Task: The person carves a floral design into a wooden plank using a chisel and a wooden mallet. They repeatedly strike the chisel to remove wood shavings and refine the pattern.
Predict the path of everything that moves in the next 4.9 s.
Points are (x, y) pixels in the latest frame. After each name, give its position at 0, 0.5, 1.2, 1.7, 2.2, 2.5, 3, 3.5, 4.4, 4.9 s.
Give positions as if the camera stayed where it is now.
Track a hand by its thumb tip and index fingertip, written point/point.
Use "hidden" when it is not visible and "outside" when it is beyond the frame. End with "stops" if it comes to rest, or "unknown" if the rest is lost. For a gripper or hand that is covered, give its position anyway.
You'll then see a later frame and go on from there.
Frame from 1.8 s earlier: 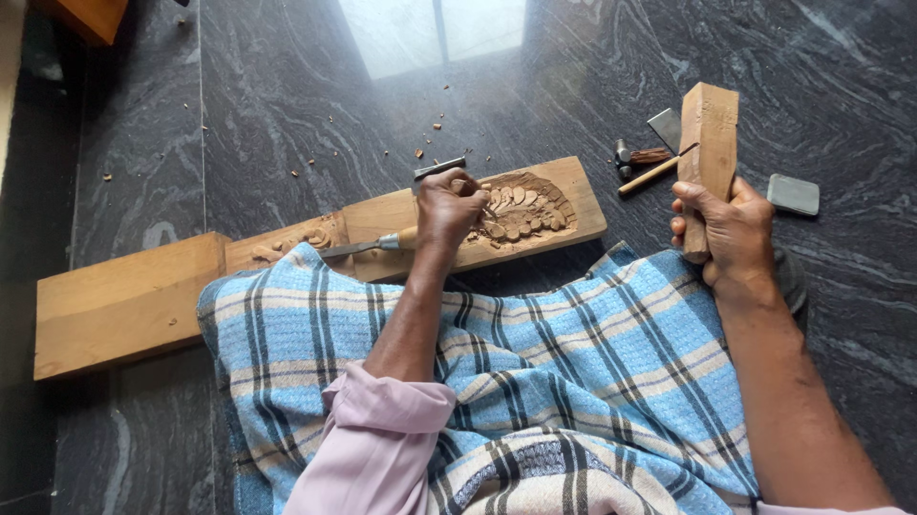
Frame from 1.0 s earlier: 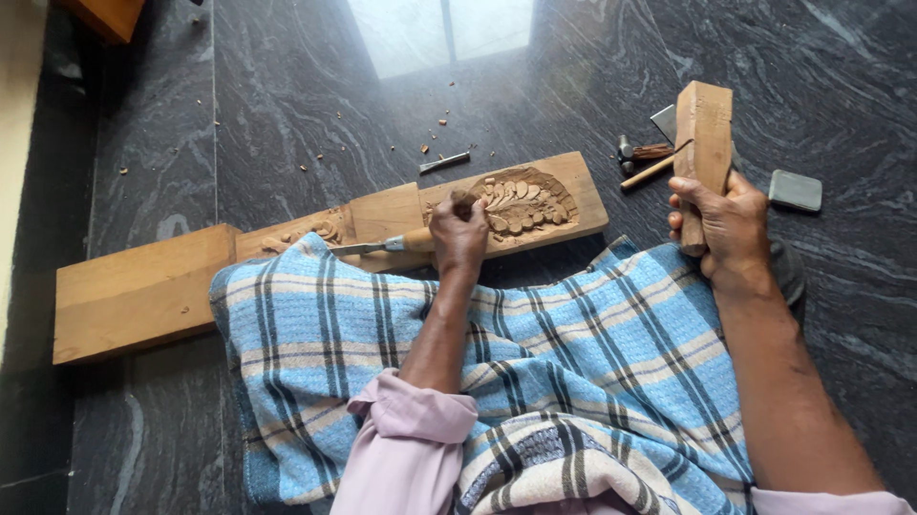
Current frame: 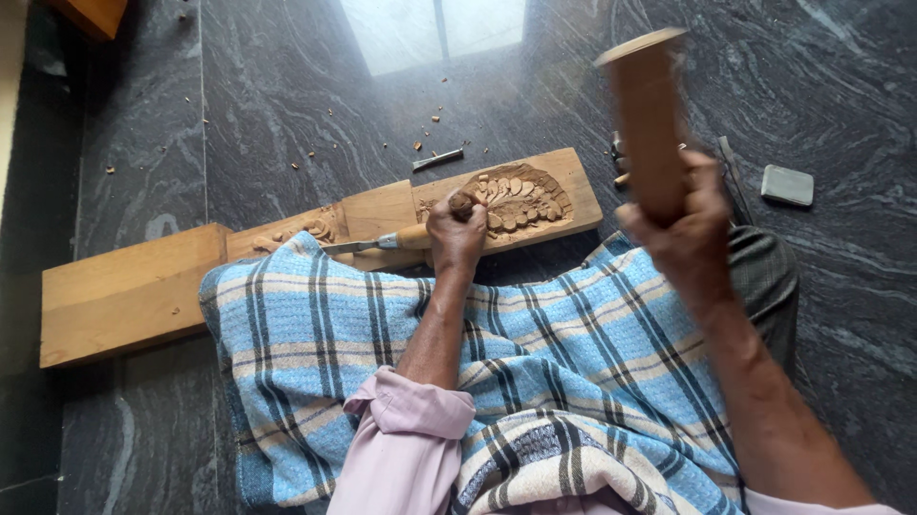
wooden block mallet: (652, 132) (493, 177) (515, 194) (550, 162) (535, 142) (537, 147) (558, 137) (531, 156) (552, 152) (529, 158)
small chisel with dark wooden handle: (463, 209) (476, 214) (486, 218) (465, 207) (471, 208) (476, 206) (468, 203) (467, 198) (463, 199) (482, 205)
left hand: (476, 204)/(481, 207) (492, 202)/(489, 206) (496, 211)/(501, 208) (484, 199)/(482, 204) (481, 202)/(484, 207) (486, 205)/(488, 210) (483, 199)/(488, 203) (484, 197)/(487, 202) (479, 202)/(487, 198) (487, 208)/(495, 205)
right hand: (625, 206)/(663, 157) (534, 213)/(519, 155) (554, 226)/(535, 182) (567, 216)/(582, 142) (555, 191)/(577, 129) (559, 207)/(588, 134) (576, 194)/(605, 120) (552, 214)/(573, 141) (562, 210)/(597, 137) (559, 203)/(571, 145)

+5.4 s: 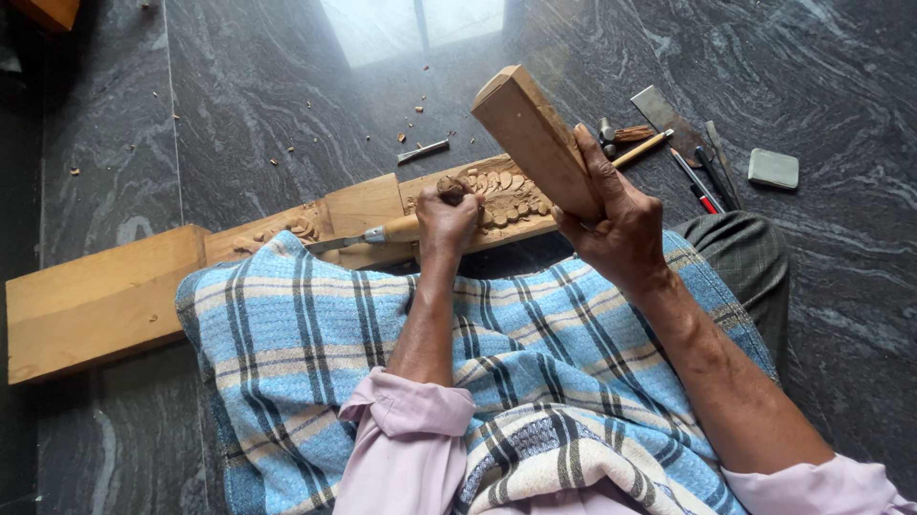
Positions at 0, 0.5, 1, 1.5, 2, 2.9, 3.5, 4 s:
wooden block mallet: (543, 147) (514, 156) (532, 153) (538, 137) (546, 146) (541, 150) (546, 142) (538, 147)
small chisel with dark wooden handle: (453, 193) (474, 201) (456, 194) (464, 198) stops
right hand: (555, 203)/(581, 131) (547, 204)/(557, 141) (551, 205)/(576, 135) (559, 189)/(584, 126) (556, 203)/(589, 131) (554, 206)/(582, 134) (562, 201)/(593, 131) (550, 202)/(587, 129)

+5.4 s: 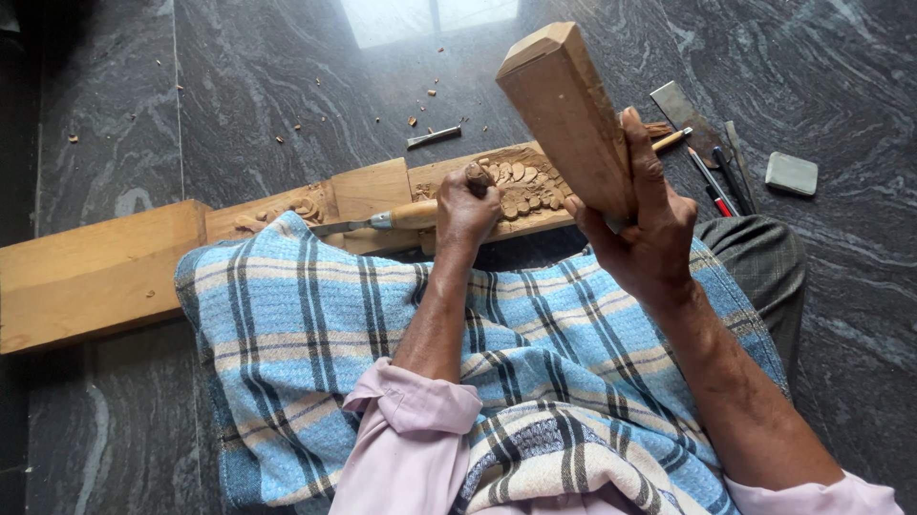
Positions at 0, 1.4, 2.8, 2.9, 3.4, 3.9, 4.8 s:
wooden block mallet: (573, 126) (569, 139) (527, 173) (556, 152) (596, 133) (589, 138) (585, 139)
small chisel with dark wooden handle: (479, 183) (488, 191) (497, 191) (491, 192) (477, 183) (485, 180) (485, 180)
left hand: (491, 187)/(492, 193) (490, 191)/(501, 198) (495, 188)/(509, 182) (505, 191)/(501, 195) (494, 192)/(491, 183) (500, 191)/(497, 191) (505, 188)/(499, 190)
right hand: (570, 194)/(635, 113) (574, 200)/(623, 130) (563, 231)/(569, 158) (569, 209)/(602, 134) (588, 201)/(640, 122) (585, 206)/(631, 126) (581, 208)/(628, 128)

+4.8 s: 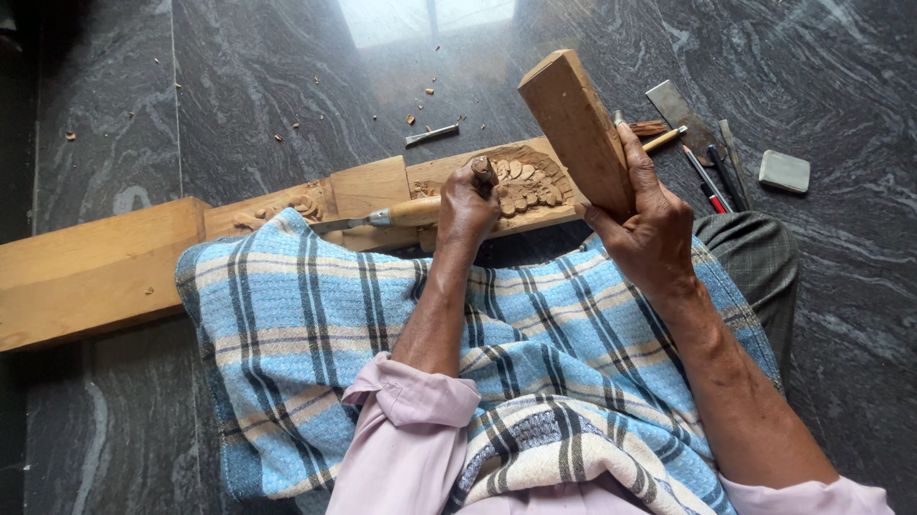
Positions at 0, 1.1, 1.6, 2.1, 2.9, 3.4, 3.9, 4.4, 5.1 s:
wooden block mallet: (582, 137) (521, 168) (597, 131) (588, 135) (581, 138) (574, 97) (497, 84) (512, 155) (578, 142)
left hand: (503, 187)/(497, 188) (497, 184)/(502, 179) (484, 186)/(491, 183) (493, 189)/(496, 191) stops
right hand: (578, 205)/(624, 126) (565, 221)/(551, 151) (586, 202)/(647, 117) (581, 206)/(635, 123) (576, 209)/(631, 126) (568, 183)/(643, 101) (533, 173)/(547, 102) (548, 191)/(528, 129) (580, 206)/(620, 125)

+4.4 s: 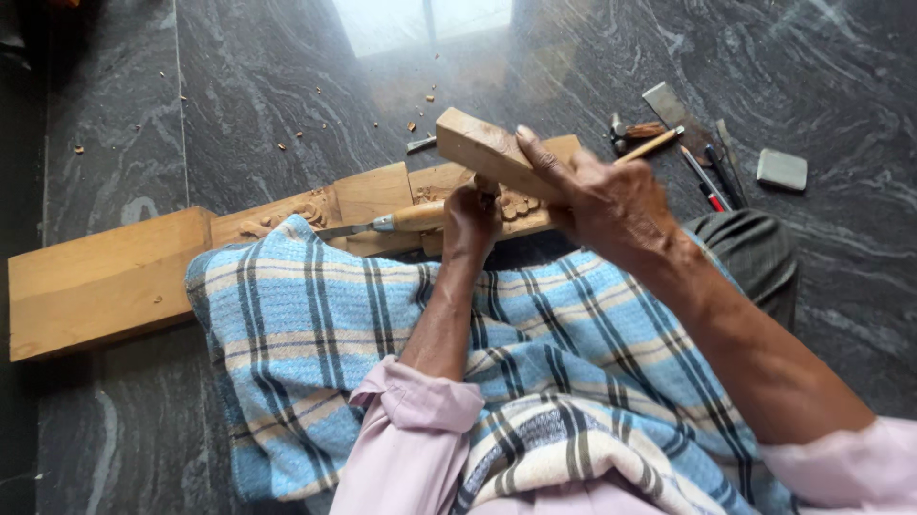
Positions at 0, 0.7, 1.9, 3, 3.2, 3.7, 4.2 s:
wooden block mallet: (507, 159) (571, 144) (498, 159) (586, 128) (584, 130) (546, 131) (515, 156)
right hand: (543, 193)/(521, 133) (575, 207)/(611, 127) (533, 205)/(533, 137) (579, 194)/(630, 113) (579, 196)/(626, 116) (552, 195)/(598, 123) (543, 204)/(565, 140)

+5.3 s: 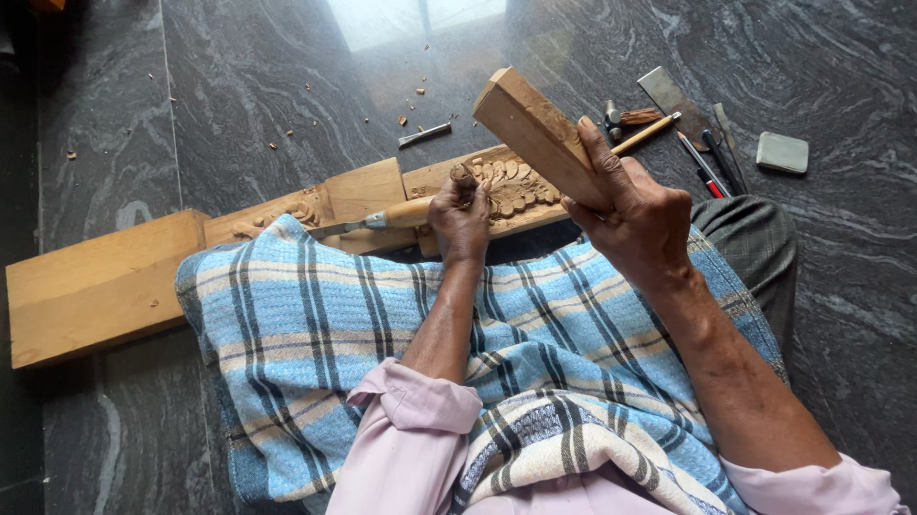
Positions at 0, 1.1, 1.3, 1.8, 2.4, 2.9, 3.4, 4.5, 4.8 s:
wooden block mallet: (546, 143) (513, 166) (529, 156) (550, 141) (546, 140) (513, 161) (617, 112) (628, 114) (632, 112)
small chisel with dark wooden handle: (464, 185) (490, 200) (485, 190) (463, 186) (465, 185) (483, 193) (447, 137) (522, 155) (526, 151)
left hand: (485, 181)/(483, 185) (498, 183)/(502, 187) (494, 182)/(497, 182) (483, 181)/(482, 183) (485, 180)/(482, 181) (487, 182)/(492, 179) (474, 138)/(468, 137) (520, 173)/(522, 164) (521, 172)/(527, 160)
right hand: (561, 202)/(584, 125) (539, 214)/(554, 156) (554, 209)/(563, 139) (562, 204)/(588, 126) (559, 202)/(585, 124) (538, 210)/(555, 151) (602, 185)/(659, 103) stops

